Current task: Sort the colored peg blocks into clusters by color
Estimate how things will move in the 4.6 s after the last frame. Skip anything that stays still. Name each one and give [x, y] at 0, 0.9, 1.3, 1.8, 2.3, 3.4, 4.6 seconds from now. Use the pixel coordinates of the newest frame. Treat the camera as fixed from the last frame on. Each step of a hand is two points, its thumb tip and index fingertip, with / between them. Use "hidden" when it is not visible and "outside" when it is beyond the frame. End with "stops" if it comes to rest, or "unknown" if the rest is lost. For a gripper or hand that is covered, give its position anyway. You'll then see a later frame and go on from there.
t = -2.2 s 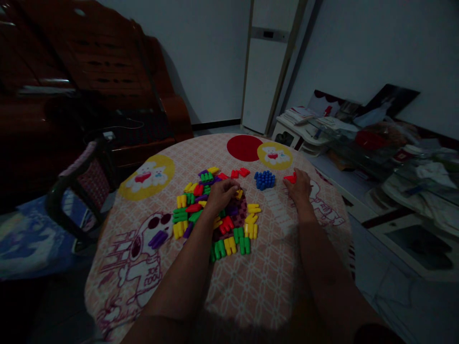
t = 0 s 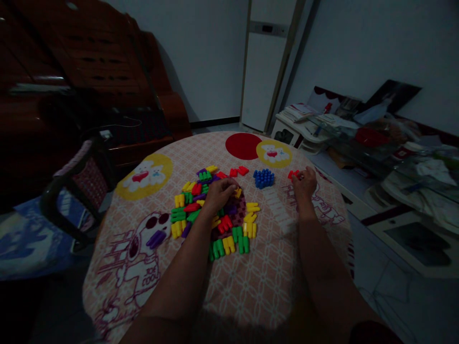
red peg block: [243, 170] hidden hidden [282, 179] [290, 188] [290, 178] [287, 181]
left hand: [236, 187]/[237, 188] [218, 178]/[220, 176] [218, 179]/[221, 176] [218, 179]/[221, 177] [219, 179]/[221, 177] [204, 174]/[206, 169] [157, 181]/[156, 177]
right hand: [294, 176]/[295, 176] [237, 173]/[234, 174] [237, 188]/[233, 187] [283, 179]/[279, 175] [293, 186]/[292, 187] [289, 176]/[292, 175] [227, 205]/[216, 203]

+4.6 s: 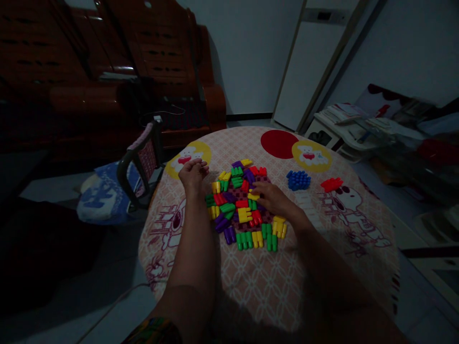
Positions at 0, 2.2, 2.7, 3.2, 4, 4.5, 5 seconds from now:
red peg block: [255, 219] [337, 187] hidden hidden hidden hidden hidden
red peg block: [245, 186] [245, 186] [245, 186] [245, 186] [320, 190] [337, 191] [335, 186]
left hand: [200, 165]/[200, 161] [207, 168]/[206, 164] stops
right hand: [258, 199]/[248, 195] [334, 192]/[337, 186] [339, 184]/[342, 175] [247, 194]/[243, 189] [312, 192]/[310, 188] [333, 195]/[334, 191] [334, 191]/[335, 185]

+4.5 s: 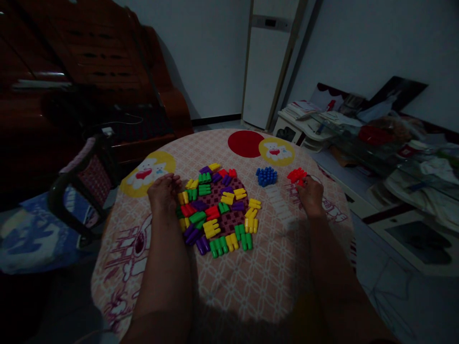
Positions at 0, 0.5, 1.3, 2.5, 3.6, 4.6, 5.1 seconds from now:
red peg block: [223, 173] [223, 173] [223, 173] [223, 173] [218, 175] [305, 180] hidden
right hand: [298, 185]/[298, 182] [298, 181]/[298, 176] [231, 174]/[232, 171] [311, 176]/[309, 176] [223, 177]/[215, 172] [310, 179]/[306, 180] [256, 186]/[253, 188]

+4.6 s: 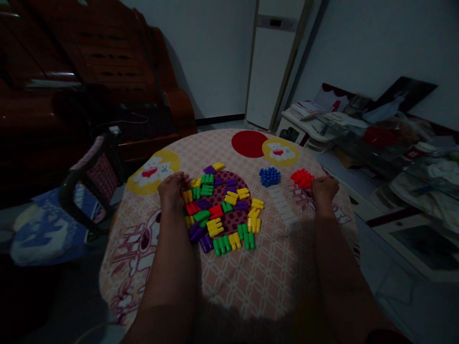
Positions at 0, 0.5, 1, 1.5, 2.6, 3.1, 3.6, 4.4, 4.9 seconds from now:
red peg block: [216, 211] [216, 211] [215, 212] [262, 199] [292, 195] [296, 179] hidden hidden hidden
red peg block: [192, 208] [192, 208] [192, 208] [192, 208] [192, 208] [192, 208] [192, 208] [237, 207] [263, 206]
right hand: [313, 180]/[310, 181] [260, 186]/[257, 188] [217, 217]/[212, 211] [257, 201]/[255, 195] [298, 195]/[295, 194] [301, 182]/[298, 183] [290, 181]/[287, 184] [195, 206]/[193, 206] [264, 207]/[258, 201]

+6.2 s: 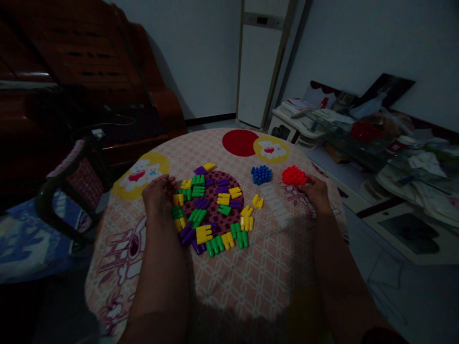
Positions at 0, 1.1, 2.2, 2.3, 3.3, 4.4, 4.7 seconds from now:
yellow peg block: [258, 202] [258, 202] [258, 202] [258, 202] [255, 204] [319, 200] [319, 200]
left hand: [168, 182]/[166, 178] [136, 188]/[131, 185] [151, 187]/[147, 183] [152, 187]/[149, 183] [156, 185]/[152, 181] [238, 193]/[241, 190] [237, 195]/[239, 189]
right hand: [298, 186]/[302, 175] [236, 215]/[229, 205] [218, 223]/[213, 220] [224, 219]/[218, 216] [256, 204]/[255, 199] [295, 187]/[291, 184] [294, 188]/[290, 185]

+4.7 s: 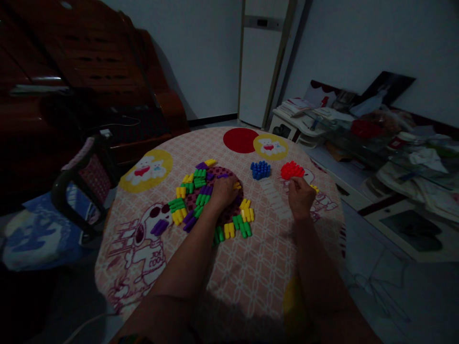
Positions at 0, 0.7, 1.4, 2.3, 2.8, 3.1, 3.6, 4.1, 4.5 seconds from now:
yellow peg block: [237, 185] [254, 186] [304, 185] [310, 192] stops
yellow peg block: [247, 215] [247, 215] [247, 215] [247, 215] [245, 217] [264, 195] [308, 190] [307, 192] [309, 195]
left hand: [236, 189]/[238, 184] [251, 184]/[255, 181] [245, 185]/[248, 179] [240, 202]/[249, 200] [237, 199]/[245, 197] [238, 195]/[245, 192] [239, 194]/[245, 191] [211, 177]/[213, 171] [183, 178]/[182, 172]
right hand: [292, 182]/[288, 180] [258, 189]/[255, 185] [308, 185]/[305, 182] [266, 202]/[262, 199] [248, 219]/[240, 212] [269, 196]/[264, 192] [313, 193]/[310, 189] [310, 188]/[310, 186] [279, 189]/[277, 191]

